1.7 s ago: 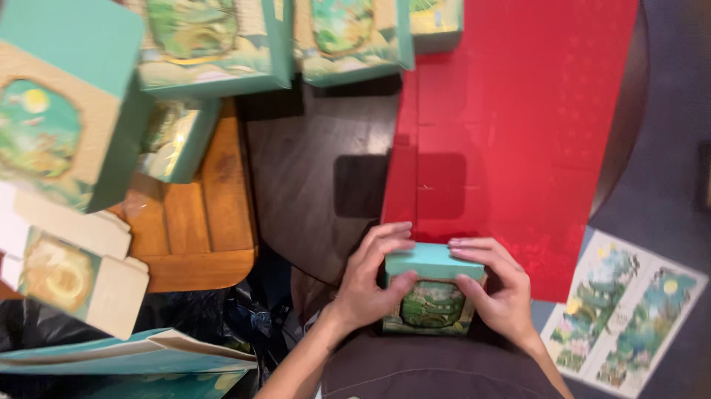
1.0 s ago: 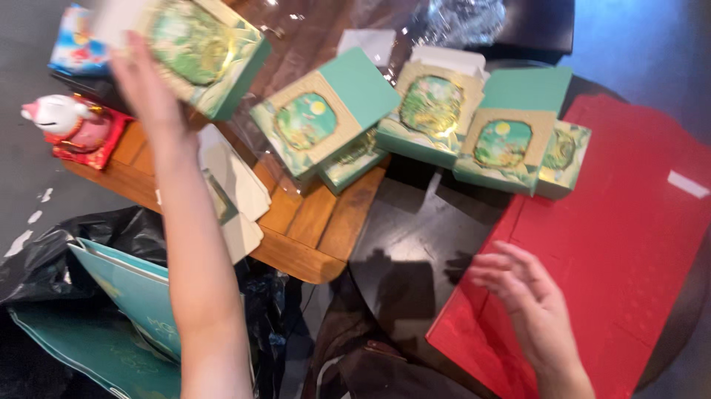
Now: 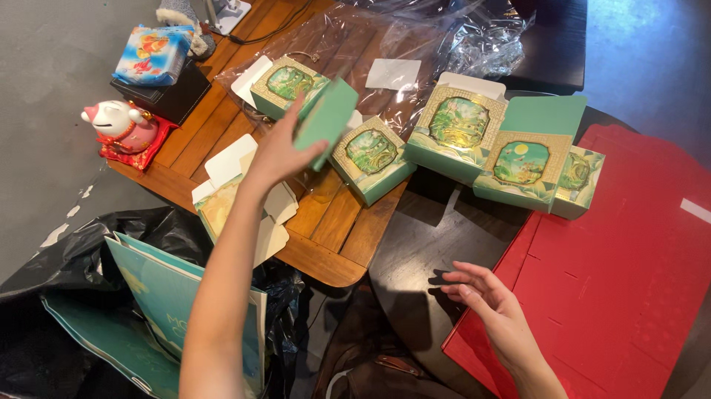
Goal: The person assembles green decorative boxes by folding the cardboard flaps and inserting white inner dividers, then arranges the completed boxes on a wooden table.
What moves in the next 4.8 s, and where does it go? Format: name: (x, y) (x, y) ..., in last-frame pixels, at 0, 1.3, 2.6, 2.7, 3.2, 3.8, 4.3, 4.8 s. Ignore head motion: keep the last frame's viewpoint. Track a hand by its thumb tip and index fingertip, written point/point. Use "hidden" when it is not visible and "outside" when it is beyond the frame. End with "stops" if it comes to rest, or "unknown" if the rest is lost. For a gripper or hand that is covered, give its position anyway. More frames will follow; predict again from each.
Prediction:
green and gold pagoda box: (322, 122) outside (341, 175) (300, 111) (421, 260) (295, 128) stops
green and gold pagoda box: (524, 161) (524, 161) (524, 161) (524, 161) (524, 161) (523, 169) (571, 291) (502, 370)
left hand: (329, 151)/(304, 88) (453, 357)/(460, 356) (300, 156)/(262, 132) (252, 94)/(238, 73) (396, 220)/(396, 183) (331, 155)/(285, 111) (536, 313)/(485, 232) (474, 358)/(471, 307)
right hand: (465, 288)/(455, 266) (518, 382)/(496, 385) (514, 276)/(519, 242) (499, 240)/(511, 208) (473, 254)/(482, 196) (536, 194)/(586, 177) (483, 351)/(539, 348) (533, 392)/(549, 356)

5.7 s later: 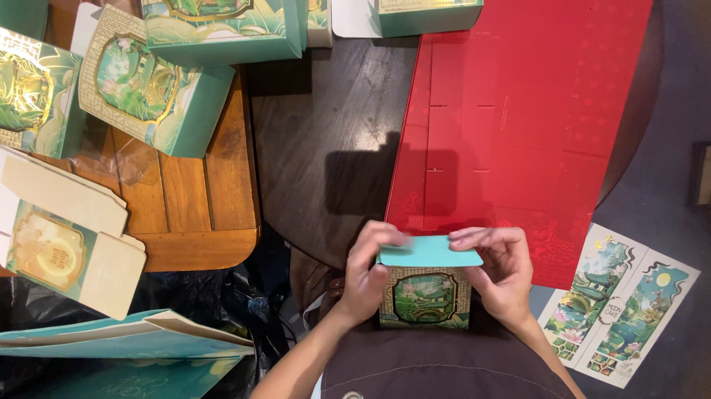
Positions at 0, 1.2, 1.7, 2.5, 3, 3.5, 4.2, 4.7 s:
green and gold pagoda box: (428, 288) (435, 278) outside outside outside stops
stack of flat cream box blanks: (61, 238) (61, 238) (61, 238) (61, 238) (61, 238) (42, 253) (346, 179) (430, 177)
left hand: (388, 265)/(405, 245) (423, 279)/(390, 204) outside outside outside (70, 280)/(31, 298) (309, 243)/(271, 206) (424, 263)/(428, 197)
right hand: (465, 258)/(484, 240) (463, 277)/(500, 201) (480, 208)/(501, 149) (455, 184)/(457, 152) (467, 166)/(466, 135) (380, 215)/(368, 181) (441, 191)/(428, 156) (449, 175)/(458, 136)

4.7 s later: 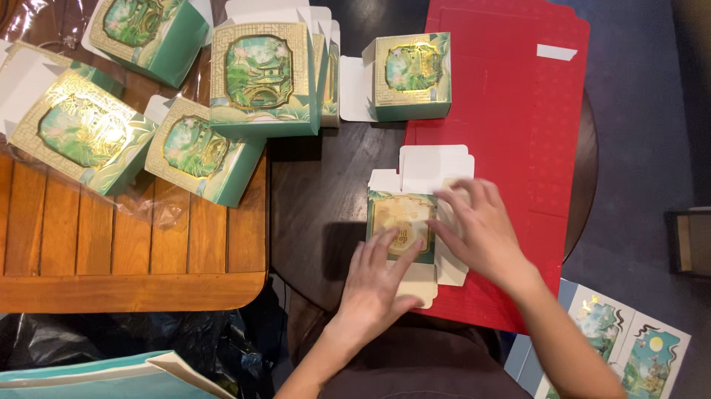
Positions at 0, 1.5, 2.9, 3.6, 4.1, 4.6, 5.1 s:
stack of flat cream box blanks: (417, 225) (414, 192) stops
cream and green lettered box: hidden (437, 240) (440, 239) (420, 289) (429, 293) (424, 284) (426, 290)
left hand: (416, 306)/(417, 244) (464, 305)/(388, 201) (409, 239)/(362, 181) (375, 255)/(390, 252) (392, 247)/(406, 246) (395, 239)/(381, 221) (414, 254)/(414, 236)
right hand: (433, 225)/(440, 194) (461, 276)/(481, 266) (470, 241)/(481, 205) (449, 273)/(447, 232) (459, 248)/(455, 248) (447, 243)/(464, 237) (451, 249)/(454, 244)

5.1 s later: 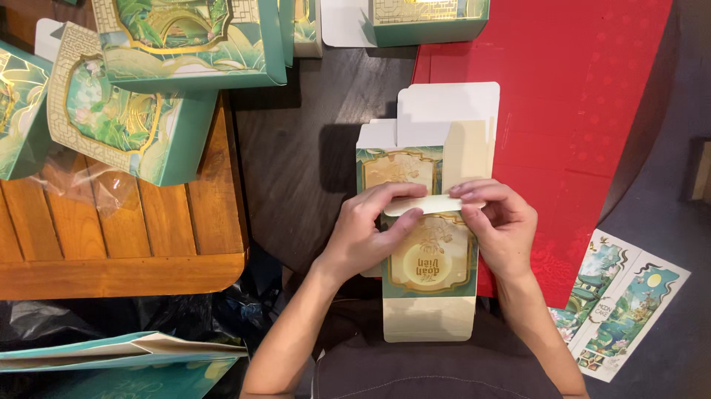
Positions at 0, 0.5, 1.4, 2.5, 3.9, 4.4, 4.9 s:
cream and green lettered box: (430, 255) (430, 255) (427, 255) (504, 248) (468, 247) (446, 301) (450, 304)
left hand: (417, 216)/(418, 192) (418, 200)/(420, 185) (422, 205)/(415, 201) (475, 260)/(454, 203) (424, 255)/(408, 182) (407, 294)/(412, 256) (407, 268)/(418, 268)
right hand: (462, 205)/(467, 198) (456, 197)/(458, 187) (448, 207)/(452, 192) (520, 271)/(543, 213) (483, 264)/(524, 196) (470, 307)/(479, 247) (501, 266)/(480, 268)

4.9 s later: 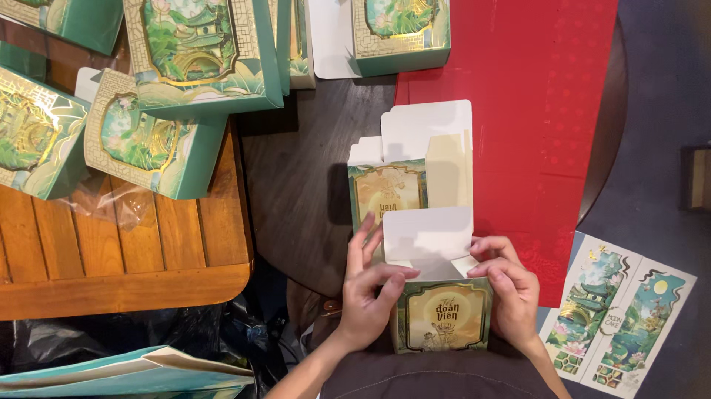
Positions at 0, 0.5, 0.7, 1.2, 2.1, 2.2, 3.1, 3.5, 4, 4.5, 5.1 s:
cream and green lettered box: (442, 308) (440, 314) (439, 314) (440, 316) (210, 236) (81, 238) (40, 245) stops
cream and green lettered box: hidden hidden hidden hidden hidden hidden (387, 211) (389, 213) (398, 217) (450, 89) (412, 230)
left hand: (400, 276)/(411, 277) (399, 284)/(384, 272) (417, 301)/(408, 285) (424, 298)/(419, 273) (144, 274)/(71, 273) (8, 287)/outside (399, 284)/(378, 215) (392, 254)/(362, 201) (387, 244)/(341, 192) (393, 262)/(390, 228) (433, 251)/(422, 213)
right hand: (490, 273)/(472, 277) (486, 277)/(500, 256) (475, 293)/(469, 270) (465, 294)/(459, 267) (451, 238)/(464, 195) (432, 234)/(449, 191) (399, 199)/(391, 151) (385, 196)/(378, 151) (386, 194)/(377, 148) (520, 136)/(560, 104) (432, 260)/(425, 250)

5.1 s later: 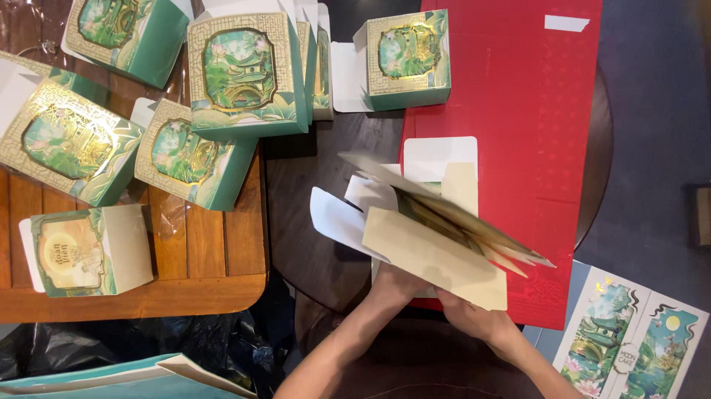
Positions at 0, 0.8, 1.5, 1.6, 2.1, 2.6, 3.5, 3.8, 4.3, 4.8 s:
cream and green lettered box: (422, 249) (435, 232) (429, 279) (423, 285) (432, 304) (466, 282) (415, 240) (414, 235) (420, 229) (475, 224)
cream and green lettered box: (450, 208) (507, 156) (525, 206) (524, 203) (436, 136) stops
left hand: (443, 269)/(432, 234) (412, 249)/(423, 242) (387, 266)/(394, 248) (390, 270)/(398, 250) (405, 307)/(396, 220) (409, 267)/(398, 216) (377, 236)/(396, 244) (371, 229)/(394, 234) (380, 232)/(392, 225) (401, 262)/(415, 237)
right hand: (442, 279)/(435, 270) (428, 262)/(423, 248) (497, 256)/(477, 233) (478, 260)/(458, 229) (464, 355)/(440, 267) (479, 352)/(475, 254) (476, 231)/(452, 243) (479, 220)/(457, 211) (518, 212)/(486, 201) (515, 229)/(506, 195)

